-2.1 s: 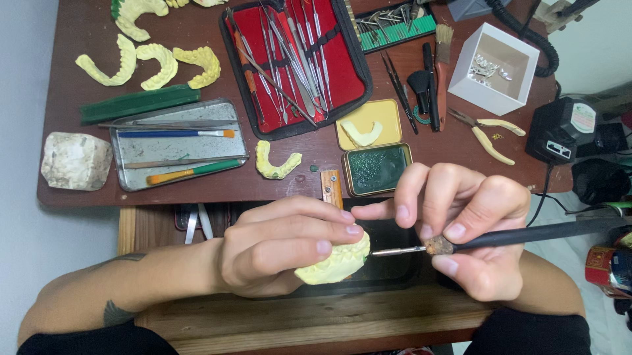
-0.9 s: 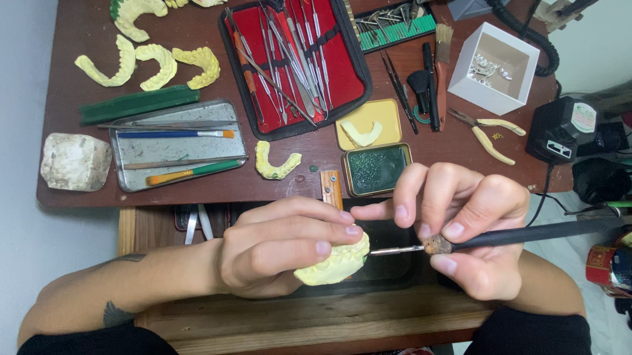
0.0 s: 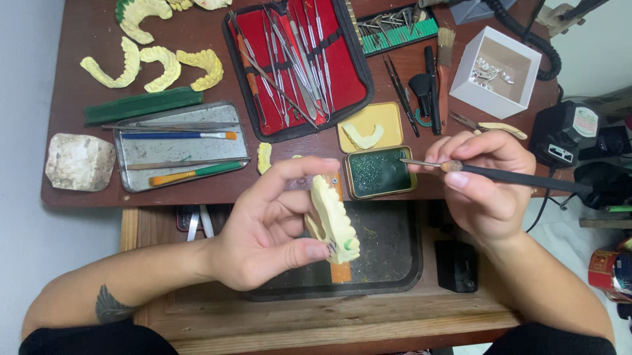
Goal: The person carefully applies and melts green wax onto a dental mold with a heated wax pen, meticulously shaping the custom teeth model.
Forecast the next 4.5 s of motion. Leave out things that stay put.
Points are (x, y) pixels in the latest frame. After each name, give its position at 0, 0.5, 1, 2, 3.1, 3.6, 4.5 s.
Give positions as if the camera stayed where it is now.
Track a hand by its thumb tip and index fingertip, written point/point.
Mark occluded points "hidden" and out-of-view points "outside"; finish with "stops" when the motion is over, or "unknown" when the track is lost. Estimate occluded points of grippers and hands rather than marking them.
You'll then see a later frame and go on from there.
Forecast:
yellow dental mold with green wax spot: (335, 221) (339, 205) (349, 189) (341, 192) (356, 195) (358, 200) (360, 200)
black heated wax pen: (497, 175) (477, 168) (467, 177) stops
left hand: (322, 253)/(331, 168) (326, 228)/(337, 151) (347, 222)/(345, 160) (339, 223)/(340, 163) (354, 227)/(360, 156) (358, 232)/(363, 164) (362, 228)/(370, 161)
right hand: (449, 178)/(462, 155) (427, 165)/(439, 160) (413, 170)/(425, 170) (410, 167)/(417, 168) stops

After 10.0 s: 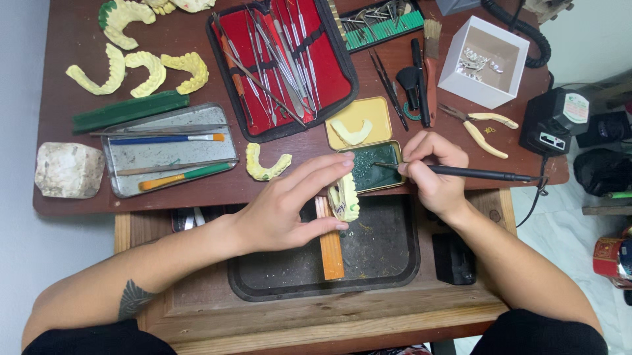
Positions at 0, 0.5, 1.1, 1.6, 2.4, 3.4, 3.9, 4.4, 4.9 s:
yellow dental mold with green wax spot: (347, 197) (347, 198) (347, 197) (347, 197) (340, 216) (338, 229) stops
black heated wax pen: (456, 171) (457, 171) (456, 170) (457, 170) (486, 204) (471, 224) stops
left hand: (349, 223)/(355, 163) (350, 224)/(356, 162) (349, 224)/(355, 163) (349, 225)/(355, 164) (341, 252)/(334, 176) (339, 262)/(332, 188) (340, 269)/(331, 189) stops
right hand: (399, 162)/(408, 163) (399, 161)/(408, 163) (400, 162)/(407, 163) (399, 161)/(408, 163) (428, 220)/(438, 202) (419, 240)/(427, 228) stops

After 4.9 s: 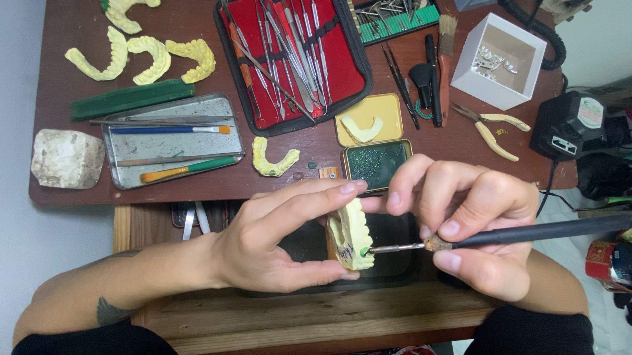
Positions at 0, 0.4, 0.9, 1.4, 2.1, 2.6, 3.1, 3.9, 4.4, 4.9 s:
yellow dental mold with green wax spot: (354, 235) (354, 235) (354, 235) (354, 236) (354, 236) (353, 236) (353, 236) (355, 203) stops
black heated wax pen: (504, 236) (504, 234) (504, 235) (506, 234) (506, 234) (504, 233) (505, 233) (491, 170) (470, 174) (469, 174)
left hand: (352, 275)/(347, 192) (352, 275)/(347, 192) (350, 274)/(347, 192) (351, 276)/(346, 192) (352, 276)/(346, 193) (351, 275)/(347, 192) (352, 275)/(347, 192) (350, 232)/(357, 173) (355, 231)/(369, 172) (354, 231)/(369, 166)
right hand: (444, 250)/(455, 238) (444, 248)/(456, 236) (445, 249)/(458, 237) (447, 248)/(459, 235) (444, 250)/(457, 235) (445, 248)/(458, 233) (446, 247)/(458, 235) (427, 162)/(445, 160) (413, 159)/(428, 159) (413, 156)/(426, 159)

